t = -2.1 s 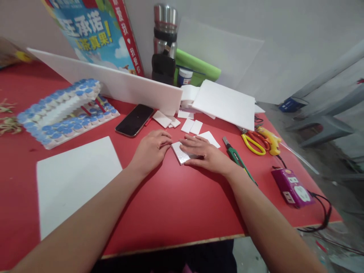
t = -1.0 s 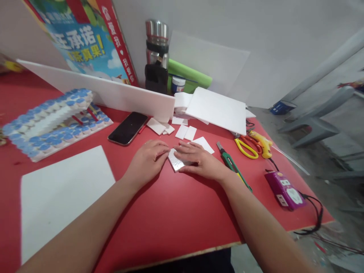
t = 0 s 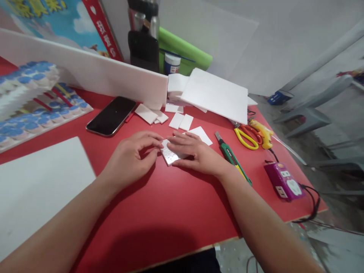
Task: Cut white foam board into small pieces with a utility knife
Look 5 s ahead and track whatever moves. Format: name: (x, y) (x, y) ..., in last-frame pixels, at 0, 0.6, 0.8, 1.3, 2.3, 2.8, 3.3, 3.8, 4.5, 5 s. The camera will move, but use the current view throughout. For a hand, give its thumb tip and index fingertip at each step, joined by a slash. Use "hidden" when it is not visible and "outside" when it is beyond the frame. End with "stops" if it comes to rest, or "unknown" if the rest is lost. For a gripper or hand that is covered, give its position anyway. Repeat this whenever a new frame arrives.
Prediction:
left hand: (160, 148)/(165, 150) (173, 163)/(171, 149) (170, 161)/(170, 152) (170, 161)/(171, 155) (141, 139)/(150, 129) (168, 156)/(170, 148) (172, 165)/(166, 141) (173, 166)/(164, 147) (172, 162)/(168, 151) (172, 161)/(170, 150)
right hand: (173, 165)/(163, 148) (176, 164)/(163, 146) (182, 162)/(163, 147) (180, 162)/(163, 148) (182, 162)/(164, 149) (182, 162)/(164, 149) (182, 162)/(163, 149) (181, 162)/(164, 149) (186, 160)/(166, 144) (186, 160)/(167, 144)

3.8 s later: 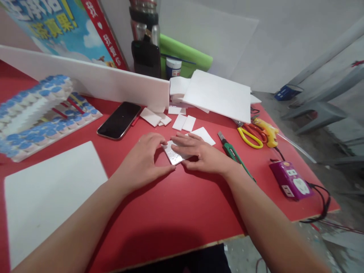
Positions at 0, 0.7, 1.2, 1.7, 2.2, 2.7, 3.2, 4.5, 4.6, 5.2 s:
left hand: (177, 165)/(168, 147) (176, 161)/(171, 151) (176, 161)/(174, 151) (176, 161)/(175, 152) (176, 161)/(175, 153) (166, 162)/(173, 152) (162, 157)/(174, 152) (176, 163)/(175, 150) (172, 164)/(174, 149) (160, 160)/(174, 151)
right hand: (185, 161)/(167, 149) (189, 160)/(170, 144) (189, 159)/(170, 144) (187, 161)/(170, 141) (185, 161)/(168, 144) (185, 161)/(168, 145) (182, 163)/(169, 143) (182, 163)/(168, 143) (183, 163)/(168, 143) (178, 165)/(168, 144)

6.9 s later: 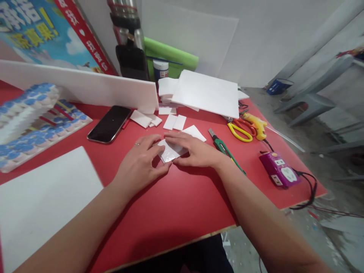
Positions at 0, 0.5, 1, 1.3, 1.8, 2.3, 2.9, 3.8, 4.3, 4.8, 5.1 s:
green utility knife: (225, 150) (222, 150) (229, 157) (181, 148) (173, 149) (171, 149) (171, 150) (188, 174) (224, 170) (219, 141) (228, 144)
right hand: (174, 161)/(161, 139) (221, 158)/(226, 144) (228, 162)/(223, 145) (187, 159)/(181, 138) (180, 164)/(174, 141) (181, 162)/(174, 140) (184, 162)/(176, 141) (209, 196)/(192, 166) (227, 177)/(218, 155) (205, 155)/(205, 136) (171, 161)/(165, 139)

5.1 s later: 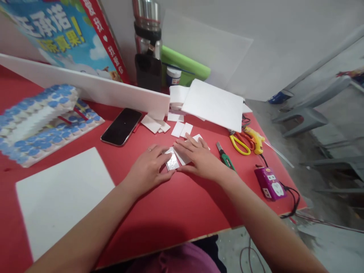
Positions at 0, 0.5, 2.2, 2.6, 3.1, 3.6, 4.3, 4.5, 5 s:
white foam board strip: (192, 147) (207, 144) stops
large white foam board sheet: (65, 196) (44, 200) (41, 195) (38, 201) stops
left hand: (173, 166)/(172, 159) (167, 168)/(175, 162) (97, 195)/(100, 182) (177, 170)/(166, 165) (167, 168)/(168, 168) (167, 170)/(171, 170) (167, 171)/(172, 167) (173, 168)/(178, 164) (173, 167)/(177, 167)
right hand: (177, 167)/(173, 146) (172, 153)/(171, 149) (172, 161)/(174, 153) (171, 161)/(174, 153) (172, 165)/(176, 155) (182, 150)/(188, 160) (176, 171)/(172, 165) (179, 171)/(176, 170) (221, 163)/(234, 160)

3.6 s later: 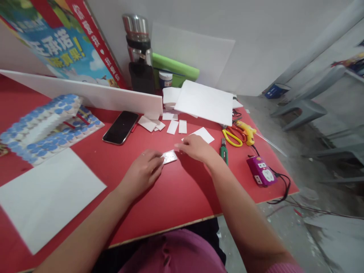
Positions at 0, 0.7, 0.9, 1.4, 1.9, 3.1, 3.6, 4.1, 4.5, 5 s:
green utility knife: (224, 155) (224, 155) (224, 155) (219, 155) (210, 166) (177, 157) (175, 154) (178, 158) (181, 164) (186, 171)
left hand: (162, 163)/(166, 163) (162, 164)/(167, 160) (167, 161)/(171, 157) (167, 160)/(172, 160) (169, 161)/(171, 159) (169, 161)/(173, 156) (171, 160)/(172, 157) (171, 160)/(171, 160) stops
right hand: (176, 145)/(182, 154) (171, 164)/(168, 160) (174, 164)/(171, 164) (213, 155)/(225, 152) (209, 173)/(212, 178) (187, 170)/(180, 151) (188, 168)/(180, 148) (191, 171)/(182, 153) (194, 178)/(185, 156) (198, 186)/(189, 163)

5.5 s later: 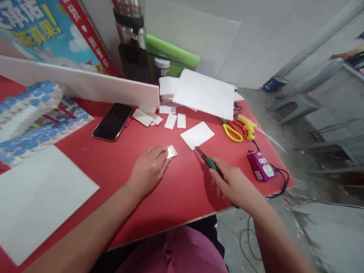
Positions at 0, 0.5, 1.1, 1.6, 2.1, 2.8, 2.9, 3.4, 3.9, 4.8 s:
green utility knife: (214, 168) (207, 156) (213, 162) (218, 167) (215, 162) (180, 146) (176, 146) (170, 148) (171, 150) (183, 168)
small shiny-topped white foam piece: (171, 152) (169, 155) (168, 154) (162, 154) (163, 156) (165, 151) stops
left hand: (169, 157)/(170, 155) (165, 156)/(169, 157) (172, 162)/(169, 156) (163, 165)/(165, 158) (164, 164)/(165, 160) (167, 158)/(166, 154) stops
right hand: (212, 169)/(207, 165) (194, 155)/(193, 155) (172, 154)/(173, 154) (167, 161)/(171, 160) (212, 165)/(217, 155) (184, 152)/(184, 153) (180, 153)/(179, 152) (180, 158)/(175, 143) (183, 159)/(175, 143) (196, 180)/(185, 161)

